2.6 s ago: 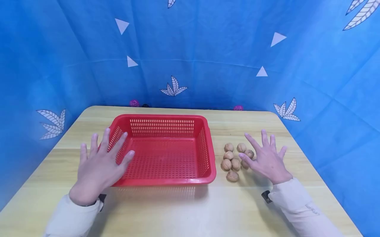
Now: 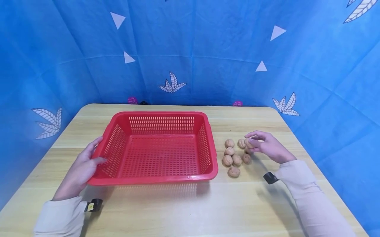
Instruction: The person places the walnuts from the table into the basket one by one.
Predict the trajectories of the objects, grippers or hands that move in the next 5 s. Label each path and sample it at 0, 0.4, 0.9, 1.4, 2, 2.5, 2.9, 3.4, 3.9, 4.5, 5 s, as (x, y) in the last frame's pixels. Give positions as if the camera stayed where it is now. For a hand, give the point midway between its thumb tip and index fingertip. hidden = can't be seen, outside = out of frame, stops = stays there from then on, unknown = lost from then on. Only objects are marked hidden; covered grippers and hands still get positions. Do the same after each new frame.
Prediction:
light brown walnut: (249, 143) (241, 137) (229, 131) (216, 127) (199, 123) (189, 123) (179, 125) (176, 129) (179, 139) (183, 147) (183, 149)
right hand: (245, 140) (237, 135) (226, 129) (212, 125) (195, 120) (183, 121) (174, 123) (171, 129) (175, 142) (178, 148) (177, 149)

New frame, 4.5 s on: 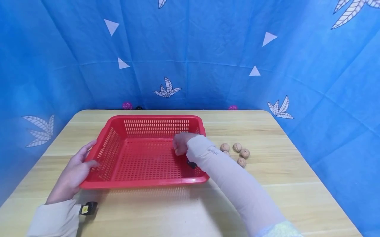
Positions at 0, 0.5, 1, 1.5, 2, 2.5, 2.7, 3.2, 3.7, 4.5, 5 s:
light brown walnut: (245, 153) (245, 153) (245, 153) (245, 153) (245, 153) (245, 153) (245, 153) (245, 153) (244, 154) (239, 143) (231, 133)
right hand: (173, 153) (172, 154) (169, 149) (177, 126) (197, 125) (224, 131) (233, 134) (241, 147) (242, 154) (238, 142) (229, 131)

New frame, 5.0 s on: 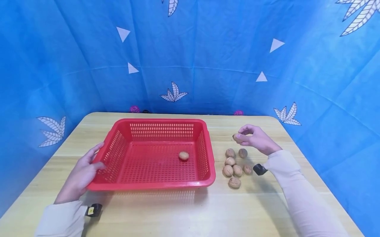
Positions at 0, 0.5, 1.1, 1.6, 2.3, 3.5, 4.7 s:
light brown walnut: (237, 138) (230, 133) (221, 128) (215, 128) (199, 127) (176, 139) (175, 159)
right hand: (235, 136) (228, 131) (218, 126) (212, 125) (195, 125) (170, 138) (168, 159)

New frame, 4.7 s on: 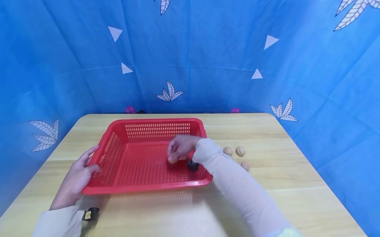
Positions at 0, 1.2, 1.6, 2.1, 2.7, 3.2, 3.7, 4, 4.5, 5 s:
light brown walnut: (172, 159) (183, 161) stops
right hand: (165, 159) (165, 155) (166, 147) (179, 133) (214, 134) (238, 138) (240, 143) (237, 147) (236, 147) (235, 142)

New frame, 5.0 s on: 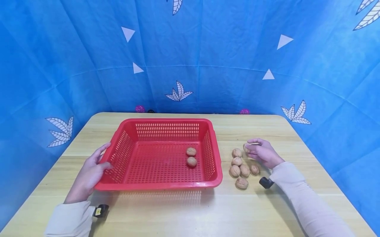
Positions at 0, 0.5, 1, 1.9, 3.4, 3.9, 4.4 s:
light brown walnut: (247, 147) (241, 143) (232, 137) (219, 131) (191, 127) (183, 127) (177, 135)
right hand: (245, 144) (239, 140) (229, 133) (217, 127) (187, 124) (179, 123) (172, 132)

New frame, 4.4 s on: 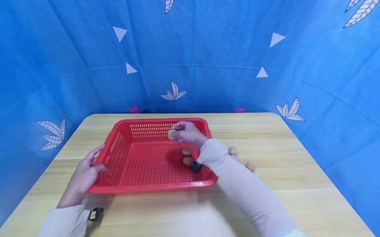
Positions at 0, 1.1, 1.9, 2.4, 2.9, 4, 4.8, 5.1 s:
light brown walnut: (172, 135) (171, 155) (173, 157) stops
right hand: (167, 132) (165, 159) (165, 160) (162, 145) (183, 137) (252, 162) (250, 165) (247, 168)

